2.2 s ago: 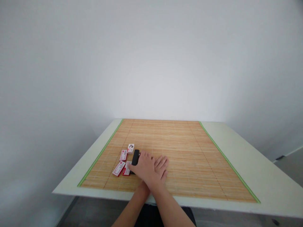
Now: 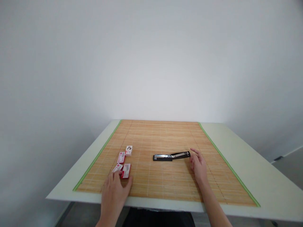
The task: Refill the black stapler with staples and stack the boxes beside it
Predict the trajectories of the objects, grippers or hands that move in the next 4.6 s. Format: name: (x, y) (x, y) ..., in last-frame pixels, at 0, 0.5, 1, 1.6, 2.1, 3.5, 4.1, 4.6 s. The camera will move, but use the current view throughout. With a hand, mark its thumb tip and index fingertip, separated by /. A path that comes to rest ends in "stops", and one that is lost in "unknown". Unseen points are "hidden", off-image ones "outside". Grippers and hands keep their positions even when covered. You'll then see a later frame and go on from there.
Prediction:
black stapler: (170, 156) (170, 156) (170, 156) (170, 156) (170, 156) (170, 156) (166, 163) (167, 164)
red and white staple box: (126, 171) (166, 173) (170, 172) (163, 173) (161, 172) (168, 172) (169, 174) (169, 174)
left hand: (128, 176)/(123, 172) (161, 179)/(165, 171) (161, 179)/(162, 171) (159, 178)/(160, 170) (159, 178)/(160, 170) (157, 162)/(156, 154) (162, 168)/(160, 162) (162, 168)/(160, 163)
right hand: (193, 154)/(191, 149) (176, 170)/(173, 175) (174, 176)/(174, 167) (166, 172)/(166, 172) (165, 173)/(164, 173) (169, 172)/(168, 169) (164, 163)/(164, 163) (167, 167)/(167, 166)

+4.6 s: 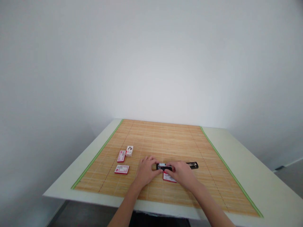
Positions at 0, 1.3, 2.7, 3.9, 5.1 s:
black stapler: (168, 167) (165, 164) (172, 173) stops
red and white staple box: (122, 169) (122, 169) (122, 169) (156, 171) (126, 169)
left hand: (163, 171)/(160, 165) (162, 170)/(161, 164) (167, 189)/(165, 173) (153, 184)/(154, 163) (121, 161)/(122, 148)
right hand: (168, 170)/(167, 169) (164, 166)/(163, 165) (173, 172)/(170, 171) (174, 172)/(174, 169) (174, 172)/(173, 169)

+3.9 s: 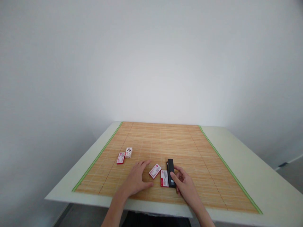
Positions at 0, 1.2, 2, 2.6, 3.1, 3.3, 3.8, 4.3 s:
red and white staple box: (155, 171) (125, 170) (125, 170) (128, 170) (138, 168) (146, 173) (145, 170) (164, 178)
red and white staple box: (121, 158) (121, 157) (164, 179) (164, 178) (164, 178) (164, 178) (164, 178) hidden
left hand: (152, 184)/(153, 163) (121, 162)/(122, 150) (165, 191)/(167, 171) (139, 176)/(138, 160) (137, 174)/(138, 159) (143, 179)/(142, 160) (147, 176)/(145, 164) (164, 191)/(169, 171)

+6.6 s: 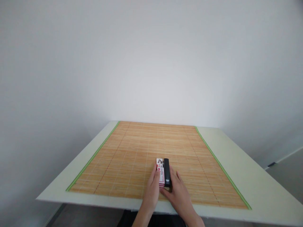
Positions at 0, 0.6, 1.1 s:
black stapler: (167, 172) (190, 167) (202, 167)
red and white staple box: (161, 176) (184, 169) (197, 170)
small white box with picture: (160, 163) (181, 159) (192, 158)
left hand: (159, 170)/(157, 163) (187, 171)/(179, 158) (193, 172)/(189, 158)
right hand: (163, 187)/(168, 166) (188, 180)/(188, 162) (200, 179)/(200, 164)

